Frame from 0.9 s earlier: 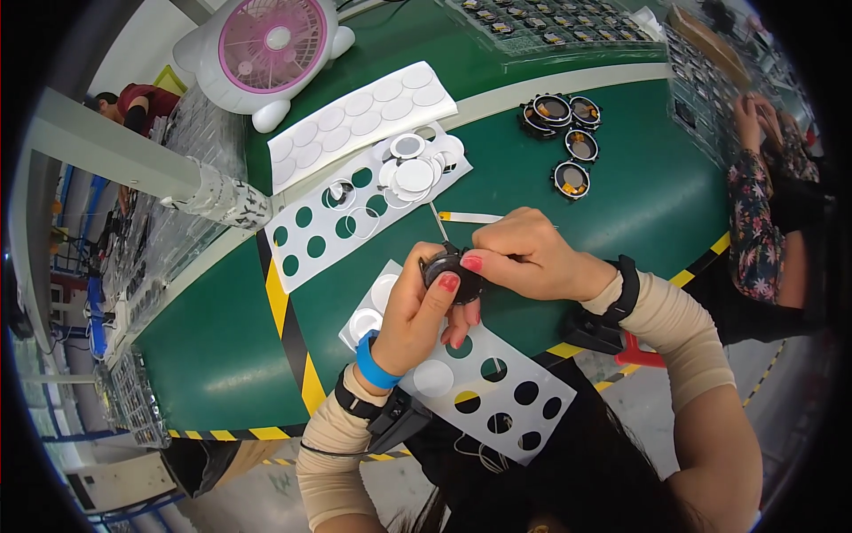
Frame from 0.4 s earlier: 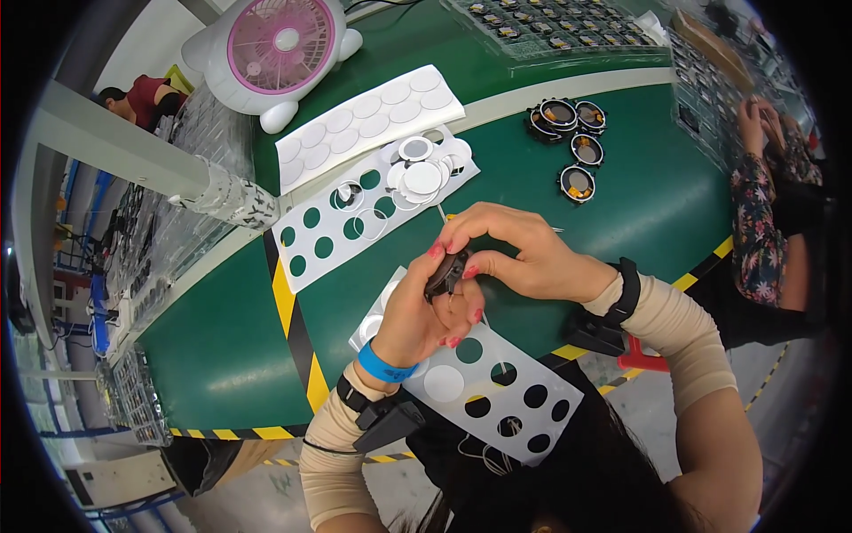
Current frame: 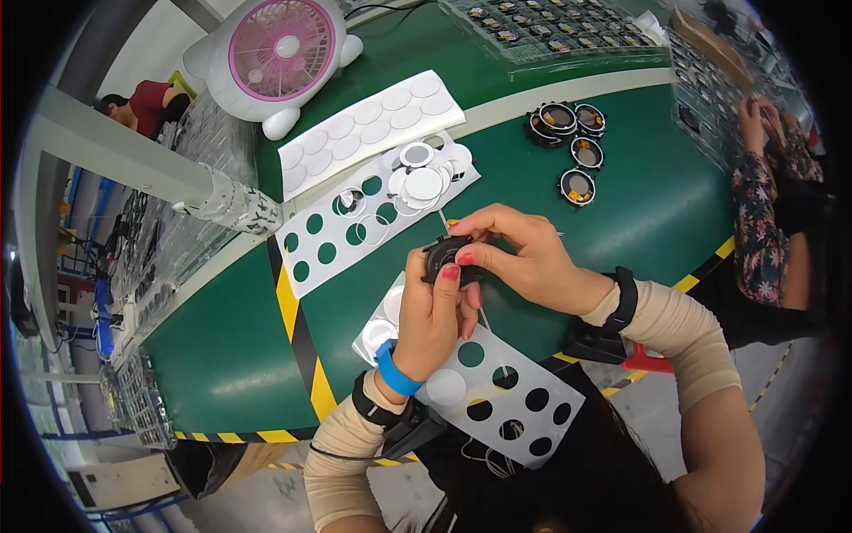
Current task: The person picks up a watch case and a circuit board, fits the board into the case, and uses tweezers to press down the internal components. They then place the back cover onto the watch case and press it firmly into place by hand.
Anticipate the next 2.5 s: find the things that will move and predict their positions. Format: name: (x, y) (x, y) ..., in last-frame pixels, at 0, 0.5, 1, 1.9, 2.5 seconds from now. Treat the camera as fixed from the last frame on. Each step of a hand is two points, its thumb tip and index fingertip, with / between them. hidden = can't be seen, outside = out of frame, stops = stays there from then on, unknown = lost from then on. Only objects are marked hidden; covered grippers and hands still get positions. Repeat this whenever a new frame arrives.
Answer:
black round watch case: (449, 260) (428, 254) (560, 237) (653, 241) (622, 242)
left hand: (451, 264)/(458, 261) (418, 254)/(430, 252) (458, 270)/(465, 241) unknown
right hand: (467, 256)/(455, 230) (450, 274)/(434, 232) (553, 263)/(567, 211) (653, 259)/(675, 228) (608, 267)/(624, 220)

